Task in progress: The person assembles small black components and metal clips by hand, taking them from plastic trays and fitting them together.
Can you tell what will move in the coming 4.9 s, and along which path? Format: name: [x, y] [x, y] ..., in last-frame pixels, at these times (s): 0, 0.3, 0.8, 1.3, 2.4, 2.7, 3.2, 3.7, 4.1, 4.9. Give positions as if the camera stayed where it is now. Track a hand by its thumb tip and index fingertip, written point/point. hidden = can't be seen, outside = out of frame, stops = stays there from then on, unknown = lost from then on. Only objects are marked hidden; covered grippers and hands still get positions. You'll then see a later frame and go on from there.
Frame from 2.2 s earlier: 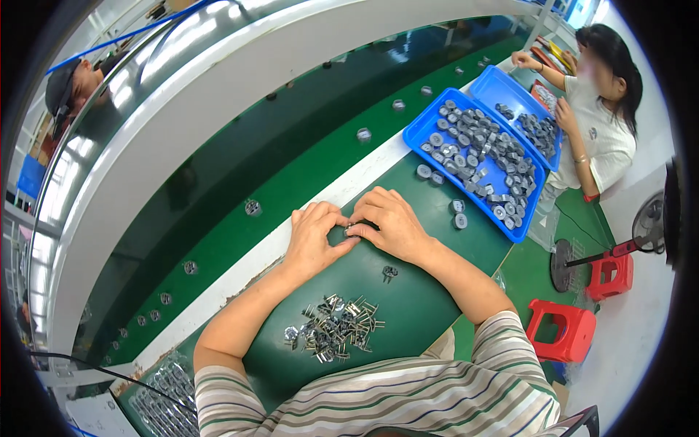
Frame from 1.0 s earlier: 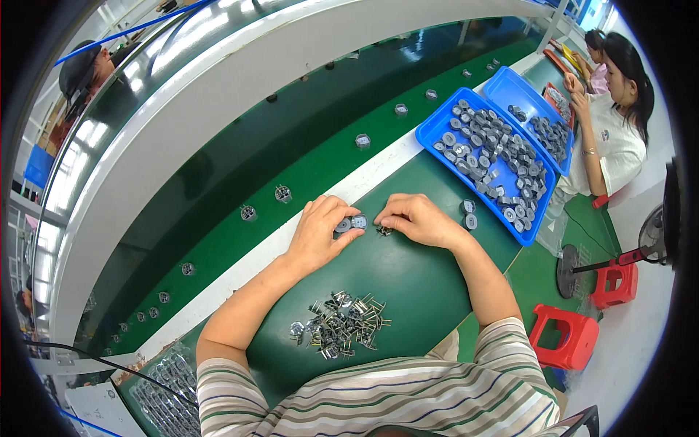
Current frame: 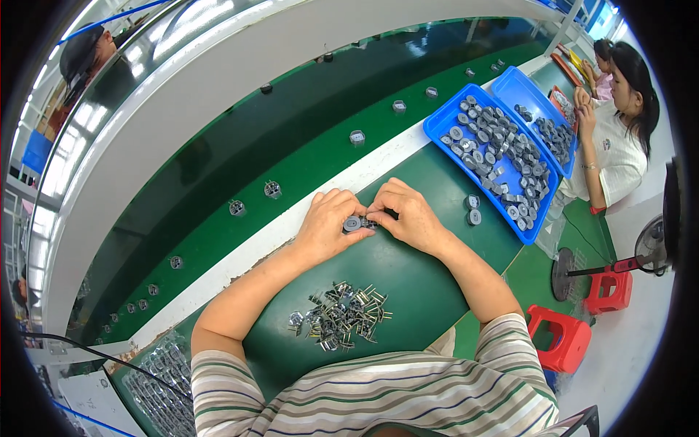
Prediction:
grey round plug housing: [352, 224] [349, 224] [344, 233] [336, 245] [336, 245] [336, 245] [349, 245] [423, 191] [437, 192] [437, 192]
grey round plug housing: [367, 223] [366, 224] [358, 213] hidden [246, 209] stops
grey round plug housing: [356, 138] [356, 138] [356, 138] [356, 138] [359, 217] [357, 217] [295, 171] [274, 188] stops
grey round plug housing: [399, 107] [399, 107] [399, 107] [399, 107] [399, 107] [399, 107] [399, 107] [368, 132] [356, 202] [333, 215]
black two-pin insert: [369, 222] [368, 224] [358, 211] hidden hidden hidden hidden hidden hidden hidden
black two-pin insert: hidden hidden hidden [344, 289] [361, 217] [359, 215] hidden hidden hidden hidden
left hand: [369, 235]/[363, 215] [370, 236]/[364, 216] [358, 222]/[353, 207] [331, 163]/[322, 137] [365, 230]/[359, 213] [362, 227]/[356, 211] [303, 176]/[296, 155] [363, 143]/[363, 134] [367, 219]/[370, 192] [364, 217]/[362, 200]
right hand: [372, 217]/[378, 214] [371, 218]/[376, 213] [369, 231]/[371, 216] [352, 293]/[349, 287] [368, 212]/[373, 209] [366, 216]/[372, 208] [346, 262]/[339, 245] [418, 181]/[419, 179] [353, 304]/[335, 277] [370, 255]/[367, 249]

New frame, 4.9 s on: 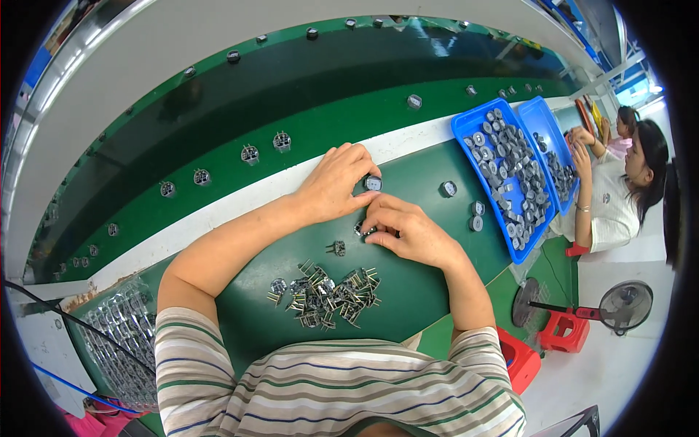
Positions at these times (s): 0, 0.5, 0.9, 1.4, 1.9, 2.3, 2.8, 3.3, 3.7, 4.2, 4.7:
grey round plug housing: [448, 189] [448, 189] [448, 189] [448, 189] [409, 187] [315, 216] [357, 201] [370, 203] [365, 186] [347, 167] [316, 137]
grey round plug housing: [372, 184] [373, 187] [376, 193] [378, 192] [317, 130] [301, 138] stops
grey round plug housing: [414, 102] [414, 102] [414, 102] [414, 102] [414, 102] [414, 102] [414, 102] [414, 102] [414, 102] [414, 102] [371, 177]
black two-pin insert: [362, 231] [396, 192] [389, 195] [378, 192] hidden hidden hidden hidden hidden hidden hidden
black two-pin insert: [337, 248] [337, 248] [337, 248] [337, 248] [337, 248] [346, 241] [384, 197] [370, 202] [361, 183] hidden hidden
black two-pin insert: hidden hidden hidden hidden hidden hidden hidden hidden hidden [363, 264] [381, 194]
left hand: [370, 194]/[373, 176] [373, 202]/[371, 183] [375, 207]/[373, 186] [377, 208]/[373, 188] [331, 134]/[328, 111] [334, 198]/[350, 179] [356, 220]/[356, 193] [366, 215]/[361, 193] [358, 197]/[355, 177] [337, 129]/[339, 108] [371, 186]/[371, 170]
right hand: [370, 235]/[368, 227] [403, 192]/[407, 182] [392, 190]/[399, 187] [382, 194]/[389, 187] [409, 194]/[410, 175] [351, 251]/[344, 237] [391, 197]/[389, 189] [375, 200]/[382, 194] [377, 219]/[380, 201] [364, 276]/[357, 259] [386, 198]/[386, 197]

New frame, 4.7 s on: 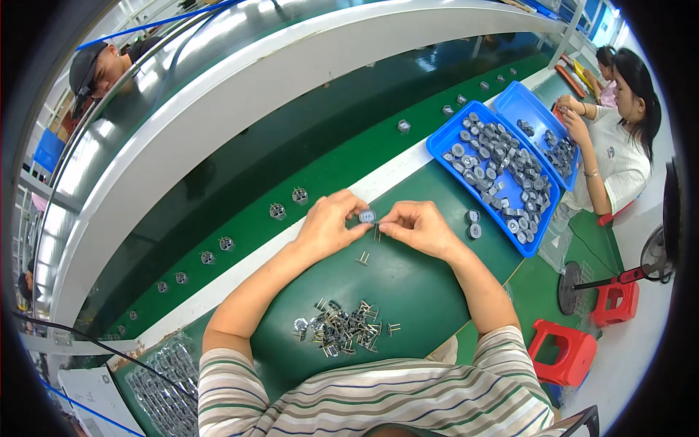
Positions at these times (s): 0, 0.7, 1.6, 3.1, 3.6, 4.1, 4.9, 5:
grey round plug housing: [367, 216] [363, 226] [365, 230] [282, 201] stops
grey round plug housing: [473, 216] [473, 216] [473, 216] [365, 218] [376, 232] stops
grey round plug housing: [474, 231] [474, 231] [474, 231] [474, 231] [360, 231] [361, 234] [351, 244] [350, 245]
black two-pin insert: [363, 259] [363, 259] [363, 259] [388, 213] [388, 226] [379, 233] stops
left hand: [367, 225]/[364, 210] [371, 234]/[365, 220] [375, 240]/[368, 225] [363, 226]/[368, 215] [372, 242]/[370, 225] [376, 246]/[374, 226] stops
right hand: [381, 232]/[382, 231] [391, 228]/[389, 222] [381, 229]/[386, 223] [392, 219]/[397, 212] [389, 215]/[392, 212] [381, 228]/[386, 223] stops

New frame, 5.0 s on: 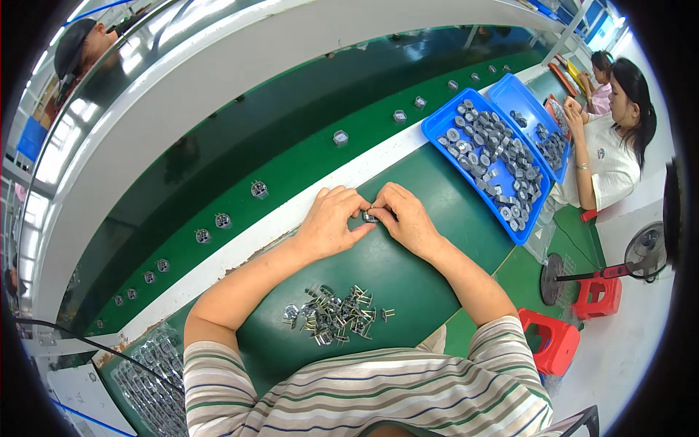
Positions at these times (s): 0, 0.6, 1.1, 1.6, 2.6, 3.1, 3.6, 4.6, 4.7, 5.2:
grey round plug housing: [369, 216] [301, 156] [257, 191] stops
grey round plug housing: [340, 138] [340, 138] [360, 171] [358, 203] [365, 212] [362, 214] [354, 214] [282, 173] stops
grey round plug housing: [400, 116] [400, 116] [400, 116] [400, 116] [400, 116] [400, 116] [400, 116] [347, 153] [346, 173] [359, 208]
black two-pin insert: hidden hidden hidden [378, 198] [364, 211] [361, 209] [360, 209] hidden hidden hidden
black two-pin insert: [387, 314] [387, 314] [387, 314] [387, 314] [387, 314] [387, 314] [387, 314] [387, 314] [387, 314] [382, 201]
left hand: [369, 229]/[366, 212] [311, 163]/[304, 137] [350, 178]/[347, 164] [355, 213]/[355, 195] [363, 223]/[357, 206] [363, 222]/[357, 206] [362, 219]/[355, 204] [350, 157]/[348, 145] [349, 175]/[348, 159] [361, 214]/[356, 196]
right hand: [373, 213]/[382, 208] [359, 297]/[358, 289] [357, 290]/[357, 287] [381, 206]/[387, 203] [368, 206]/[373, 203] [369, 207]/[374, 203] [367, 205]/[370, 194] [385, 272]/[382, 247] [386, 314]/[374, 288] [384, 196]/[386, 195]

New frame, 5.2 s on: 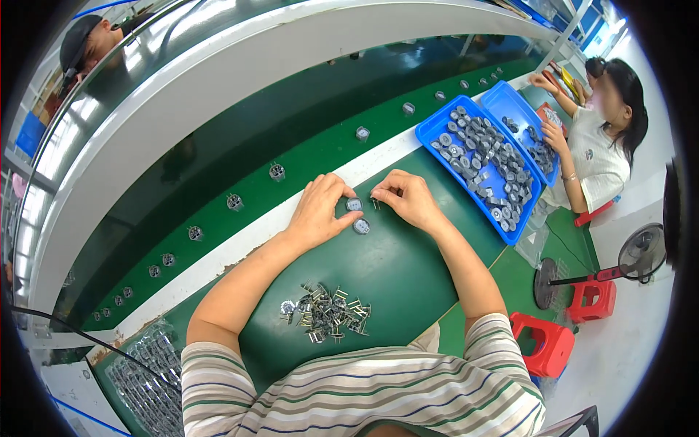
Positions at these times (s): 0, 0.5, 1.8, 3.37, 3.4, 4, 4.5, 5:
grey round plug housing: [362, 226] [362, 226] [387, 199] [424, 173] [424, 173] [424, 173] [424, 173] [390, 182]
grey round plug housing: [354, 204] [358, 204] [280, 174] [231, 210] stops
grey round plug housing: [362, 133] [362, 133] [362, 133] [376, 204] [376, 205] [374, 208] [368, 207] [308, 168]
black two-pin insert: hidden hidden hidden [377, 194] [377, 194] [358, 206] [355, 205] hidden
left hand: [355, 214]/[351, 196] [357, 217]/[351, 199] [307, 168]/[297, 150] [353, 220]/[356, 195] [353, 219]/[355, 194] [357, 217]/[350, 198] [357, 216]/[350, 198] [306, 175]/[299, 158]
right hand: [378, 196]/[380, 195] [386, 198]/[378, 194] [385, 210]/[383, 193] [383, 186]/[385, 184] [385, 187]/[386, 184] [357, 203]/[362, 198] [356, 204]/[362, 200] [410, 180]/[402, 172]

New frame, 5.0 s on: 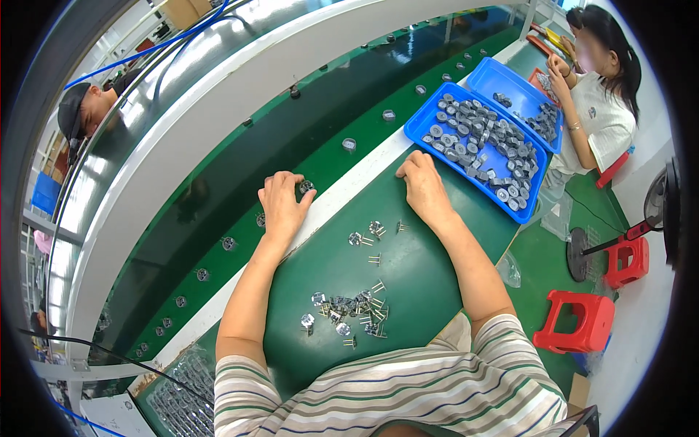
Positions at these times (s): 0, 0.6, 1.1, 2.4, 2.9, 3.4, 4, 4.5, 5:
grey round plug housing: [391, 187] [348, 208] [351, 209] [299, 188] [292, 193] [284, 199] stops
grey round plug housing: [306, 188] [234, 249] stops
grey round plug housing: [348, 144] [348, 144] [348, 144] [348, 144] [359, 181] [368, 209] [364, 208] [310, 172] [293, 179]
grey round plug housing: hidden [383, 125] [383, 125] [383, 125] [383, 125] [383, 125] [383, 125] [383, 125] [342, 152]
black two-pin insert: [401, 227] [391, 224] [397, 198] [300, 186] hidden hidden hidden hidden hidden
black two-pin insert: [376, 228] [376, 228] [376, 228] [377, 229] [376, 202] [371, 209] [367, 207] [312, 171] hidden
left hand: [312, 194]/[303, 179] [358, 219]/[357, 197] [355, 223]/[354, 203] [306, 193]/[296, 182] [346, 190]/[338, 179] [374, 219]/[361, 204] [376, 217]/[362, 204] [320, 181]/[308, 174] [348, 161]/[341, 147]
right hand: [412, 180]/[403, 174] [392, 226]/[388, 219] [398, 201]/[388, 198] [376, 227]/[368, 223] [379, 196]/[385, 193] [373, 203]/[377, 200] [373, 203]/[379, 201] [372, 243]/[373, 229] [370, 214]/[374, 208]

